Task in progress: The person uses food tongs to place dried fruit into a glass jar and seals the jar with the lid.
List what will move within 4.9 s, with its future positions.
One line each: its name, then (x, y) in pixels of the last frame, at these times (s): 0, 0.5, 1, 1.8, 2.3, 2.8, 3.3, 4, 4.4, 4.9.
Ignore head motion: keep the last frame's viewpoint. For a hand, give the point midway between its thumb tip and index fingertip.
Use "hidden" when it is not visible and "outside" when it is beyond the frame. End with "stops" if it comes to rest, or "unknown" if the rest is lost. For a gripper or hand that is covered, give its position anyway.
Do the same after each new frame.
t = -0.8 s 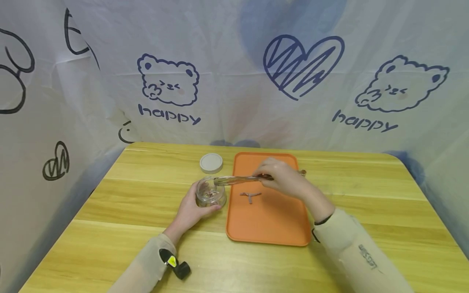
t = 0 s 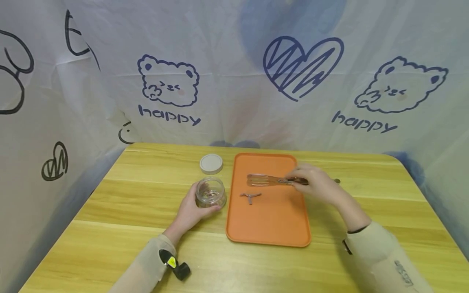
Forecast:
metal food tongs: (287, 181) (293, 190) (294, 192) (295, 185) (295, 181) (291, 177) (272, 172) (253, 179) (267, 175) (285, 188)
long dried fruit strip: (251, 195) (251, 195) (250, 194) (252, 189) (251, 184) (245, 179) (223, 174) (210, 186) hidden hidden
small dried fruit piece: (250, 201) (250, 201) (250, 201) (252, 195) (250, 188) stops
right hand: (283, 181) (289, 188) (289, 190) (291, 184) (292, 180) (287, 177) (270, 172) (250, 177) (264, 176) (280, 187)

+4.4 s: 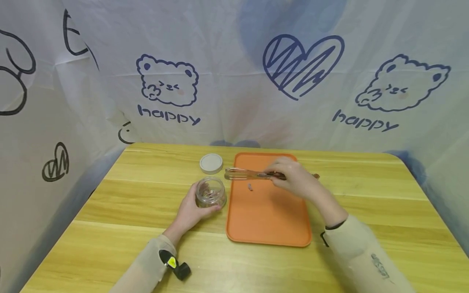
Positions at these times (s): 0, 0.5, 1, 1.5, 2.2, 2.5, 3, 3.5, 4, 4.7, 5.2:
metal food tongs: (267, 175) (285, 188) (285, 189) (285, 188) (287, 181) (283, 177) (267, 174) (251, 180) (249, 181) (248, 181) (272, 170)
small dried fruit piece: (250, 187) (250, 187) (250, 187) (249, 188) (248, 178) (245, 175) (225, 174) (211, 185) (209, 188) hidden hidden
right hand: (264, 175) (280, 187) (280, 188) (281, 187) (282, 181) (280, 177) (263, 174) (248, 179) (247, 180) (246, 180) (266, 170)

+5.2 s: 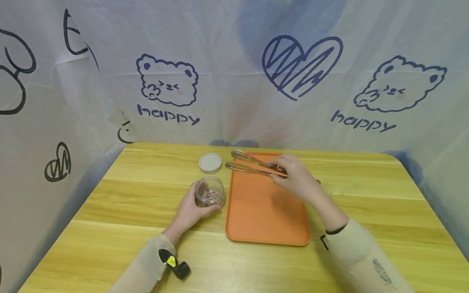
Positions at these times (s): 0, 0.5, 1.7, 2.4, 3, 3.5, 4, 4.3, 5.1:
metal food tongs: (271, 169) (303, 164) (334, 186) (330, 201) (322, 201) stops
right hand: (265, 169) (299, 166) (330, 184) (323, 195) (286, 170) (224, 158) (208, 161) (209, 162) (211, 153)

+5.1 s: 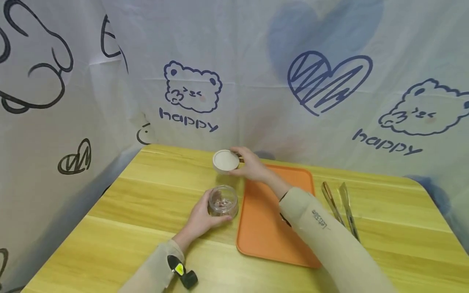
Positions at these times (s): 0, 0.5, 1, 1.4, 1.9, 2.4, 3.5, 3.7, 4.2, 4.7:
white jar lid: (226, 161) (226, 189) (222, 195) stops
right hand: (228, 161) (229, 185) (224, 191) (225, 191) (220, 191) stops

